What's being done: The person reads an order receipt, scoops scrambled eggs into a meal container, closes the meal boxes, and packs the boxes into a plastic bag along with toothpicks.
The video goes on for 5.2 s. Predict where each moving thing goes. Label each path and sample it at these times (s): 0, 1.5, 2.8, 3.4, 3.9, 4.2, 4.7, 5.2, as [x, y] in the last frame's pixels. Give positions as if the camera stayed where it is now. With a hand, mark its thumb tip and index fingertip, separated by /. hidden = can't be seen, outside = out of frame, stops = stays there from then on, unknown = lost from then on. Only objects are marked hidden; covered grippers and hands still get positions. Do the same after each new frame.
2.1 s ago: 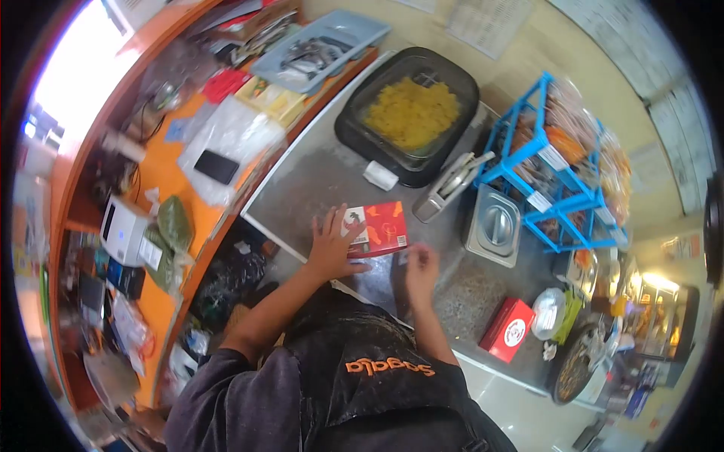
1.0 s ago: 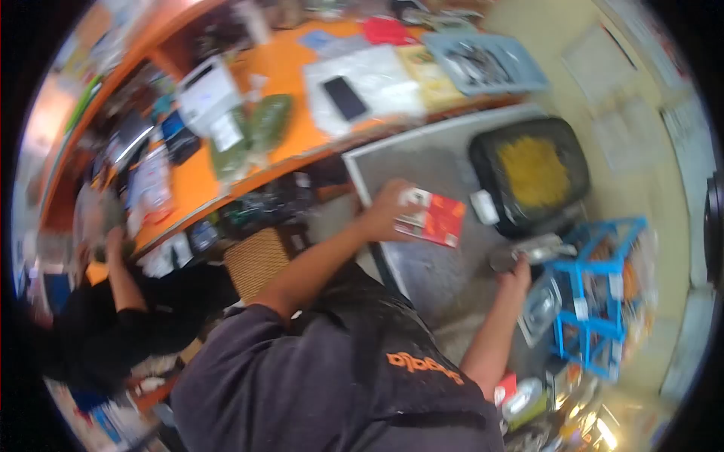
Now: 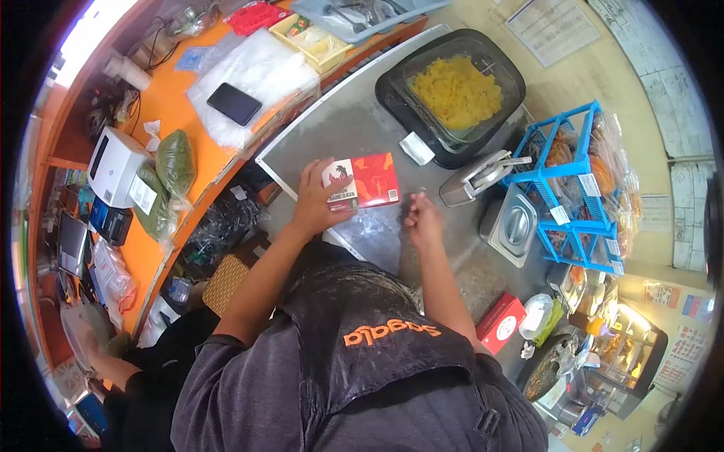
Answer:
clear plastic carrier bag: hidden hidden [253, 84] [255, 88] [257, 89] [235, 73] [196, 9] outside
left hand: [350, 211]/[350, 180] [348, 209]/[347, 176] [251, 95]/[248, 95] [242, 92]/[239, 90] [237, 64]/[238, 64] [190, 9]/[184, 14] outside unknown
right hand: [421, 192]/[413, 197] [365, 202]/[380, 204] [380, 211]/[388, 217] [390, 230]/[396, 228] [400, 237]/[406, 238] [403, 235]/[408, 239] [406, 238]/[411, 243] [478, 206]/[474, 209]

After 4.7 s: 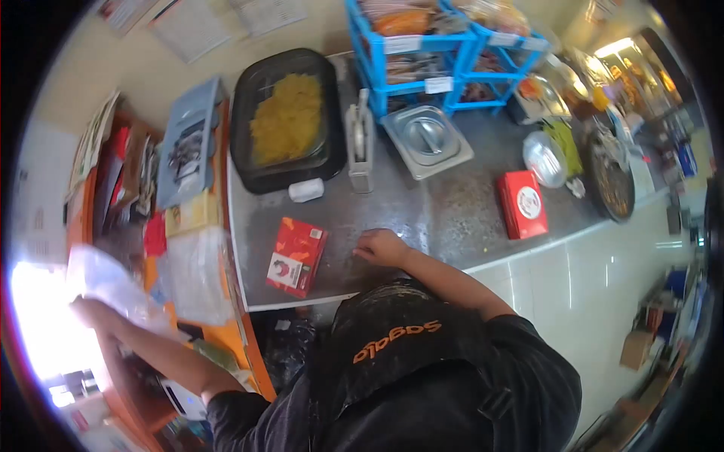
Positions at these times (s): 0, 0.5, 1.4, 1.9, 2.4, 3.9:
clear plastic carrier bag: [119, 289] [98, 293] [206, 281] [219, 274] [234, 264] [277, 224]
left hand: [83, 294]/[83, 292] [74, 342]/[72, 339] [162, 313]/[161, 309] [180, 296]/[178, 291] [187, 274]/[188, 273] [187, 237]/[207, 224]
right hand: [362, 253]/[371, 249] [373, 173]/[379, 173] [365, 195]/[370, 200] [504, 205]/[514, 207] [511, 200]/[514, 199] [374, 234]/[313, 212]

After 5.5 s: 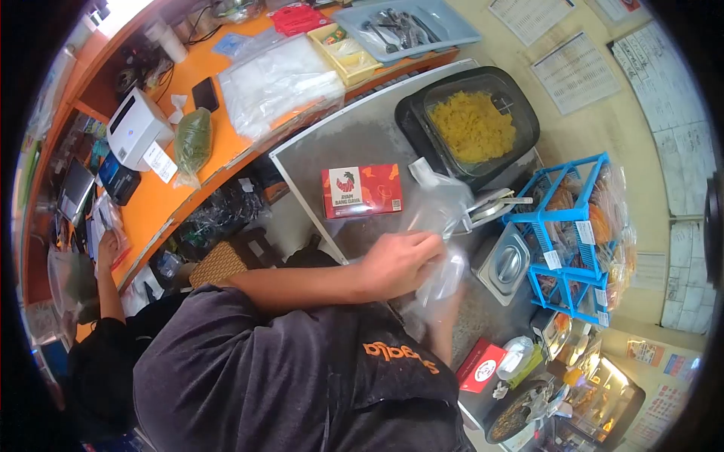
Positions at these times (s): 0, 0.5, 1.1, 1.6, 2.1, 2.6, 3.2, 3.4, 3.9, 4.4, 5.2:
red and orange patterned meal box: [362, 191] [362, 191] [362, 191] [362, 191] [362, 191] [362, 191] [362, 191] [362, 191] [357, 193] [395, 256] [434, 299]
clear plastic carrier bag: [436, 232] [443, 234] [446, 246] [393, 246] [425, 230] [349, 227] [423, 228] [380, 207] [293, 176] [340, 180] [423, 224]
left hand: [423, 256]/[426, 249] [411, 258]/[414, 241] [353, 214]/[359, 208] [369, 234]/[371, 219] [360, 203]/[354, 201] [330, 194]/[333, 197] [345, 233]/[342, 230] [298, 190]/[300, 178] [255, 160]/[258, 144] [319, 139]/[321, 119] [400, 196]/[416, 184]
right hand: [445, 272]/[443, 275] [476, 264]/[474, 267] [521, 267]/[521, 301] [407, 253]/[421, 244] [471, 239]/[479, 250] [407, 267]/[412, 259] [482, 220]/[503, 208] [463, 225]/[471, 216] [376, 231]/[378, 165] [391, 285]/[413, 232] [427, 276]/[492, 245]

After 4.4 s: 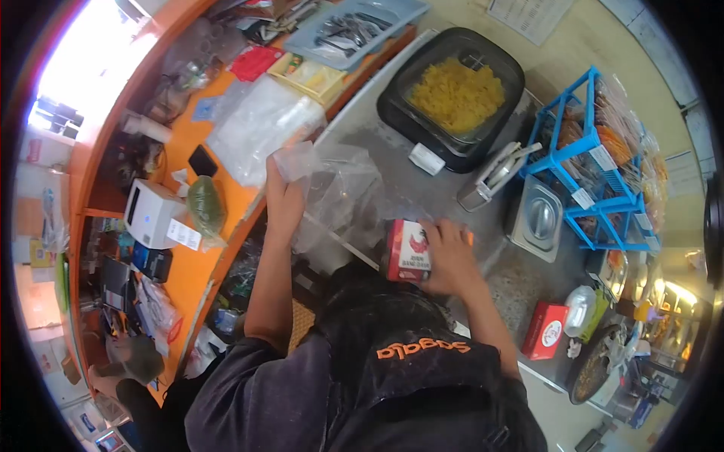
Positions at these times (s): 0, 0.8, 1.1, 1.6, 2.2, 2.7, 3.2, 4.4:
red and orange patterned meal box: [421, 250] [466, 281] [466, 281] [466, 281] [466, 281] [466, 281] [466, 281] [423, 257]
clear plastic carrier bag: [337, 198] [422, 213] [443, 234] [425, 211] [403, 179] [432, 200] [399, 219] [427, 198]
left hand: [303, 169]/[298, 150] [390, 195]/[399, 178] [384, 210]/[400, 183] [328, 188]/[323, 192] [358, 185]/[343, 167] [325, 211]/[329, 178] [361, 209]/[369, 185] [386, 190]/[389, 183]
right hand: [422, 280]/[426, 222] [445, 263]/[500, 210] [486, 202]/[498, 204] [528, 224]/[537, 236] [457, 222]/[465, 212] [522, 185]/[516, 191] [424, 230]/[430, 216] [436, 296]/[456, 211]

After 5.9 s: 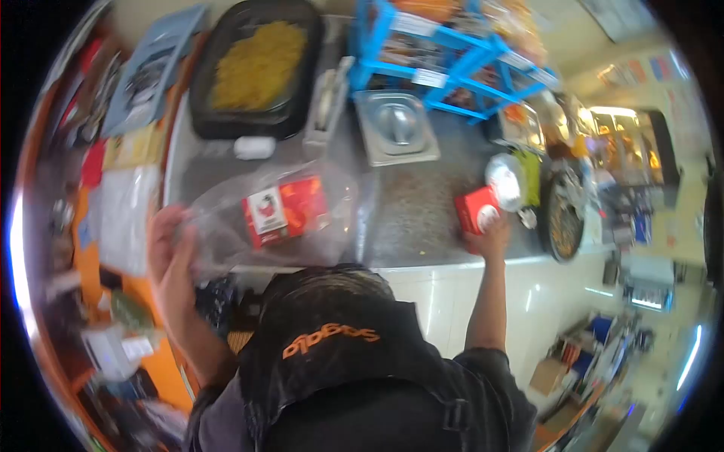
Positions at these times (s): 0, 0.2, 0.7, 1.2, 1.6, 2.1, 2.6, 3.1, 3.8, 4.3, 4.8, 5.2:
red and orange patterned meal box: [285, 210] [268, 217] hidden hidden hidden hidden hidden hidden hidden hidden hidden hidden
red meal box with round white logo: [478, 211] [471, 214] [244, 257] [274, 203] [282, 217] [248, 225] [239, 219] [247, 219] stops
clear plastic carrier bag: [277, 215] [289, 217] [261, 185] [292, 208] [271, 213] [263, 222] [249, 219] [250, 227] stops
small clear plastic packet: hidden hidden hidden hidden hidden hidden hidden [146, 115] [131, 110] [123, 96] [111, 77] [85, 62]
left hand: [191, 233]/[177, 209] [217, 256]/[207, 228] [181, 226]/[188, 221] [214, 250]/[208, 241] [170, 223]/[172, 207] [134, 201]/[134, 203] [99, 181]/[109, 172] [129, 106]/[130, 110] [111, 100]/[109, 103] [98, 88]/[98, 86] [92, 84]/[96, 86] [70, 87]/[76, 74]
right hand: [467, 237]/[505, 209] [462, 236]/[495, 208] [265, 284]/[225, 193] [268, 239]/[254, 178] [289, 244]/[277, 201] [308, 281]/[290, 279] [240, 237]/[231, 216] [321, 194]/[325, 161] [342, 176]/[347, 147] [358, 196]/[361, 166] [350, 217]/[382, 186] [321, 230]/[363, 181]

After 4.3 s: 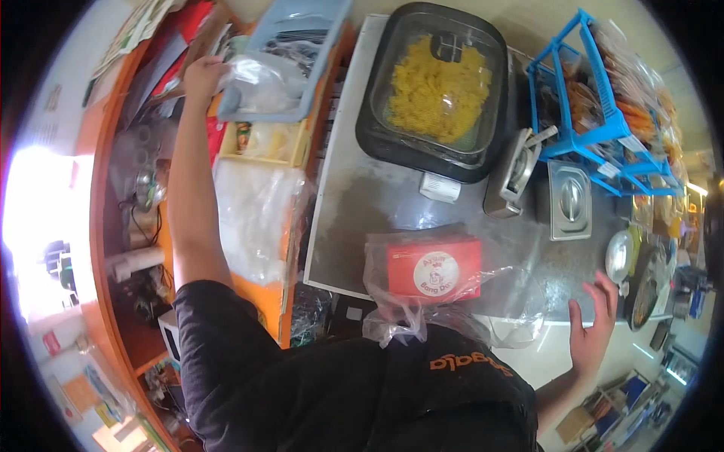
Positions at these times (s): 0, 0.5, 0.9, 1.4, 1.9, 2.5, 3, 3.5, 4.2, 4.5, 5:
red meal box with round white logo: [433, 269] [433, 269] [433, 269] [433, 269] [433, 269] [449, 306] [452, 321] [423, 299] [480, 283] [483, 292] [509, 293]
clear plastic carrier bag: [443, 282] [443, 282] [443, 282] [454, 284] [446, 292] [458, 327] [467, 324] [442, 294] [451, 295] [457, 302] [483, 308]
small clear plastic packet: [260, 79] [243, 51] [230, 23] [417, 256] hidden hidden hidden hidden hidden hidden hidden
left hand: [222, 62]/[220, 60] [213, 56]/[217, 58] [202, 59]/[206, 39] [428, 268]/[428, 261] [404, 281]/[405, 266] [359, 339]/[360, 321] [387, 363]/[361, 288] [450, 284]/[435, 251] [449, 318]/[435, 264] [458, 296]/[451, 263] [477, 290]/[474, 280]
right hand: [577, 305]/[589, 286] [571, 322]/[592, 300] [564, 340]/[590, 301] [524, 313]/[547, 279] [519, 323]/[537, 293] [539, 316]/[547, 297] [523, 360]/[550, 276] [446, 328]/[461, 285] [433, 313]/[428, 284] [426, 321]/[414, 304] [461, 350]/[482, 301]

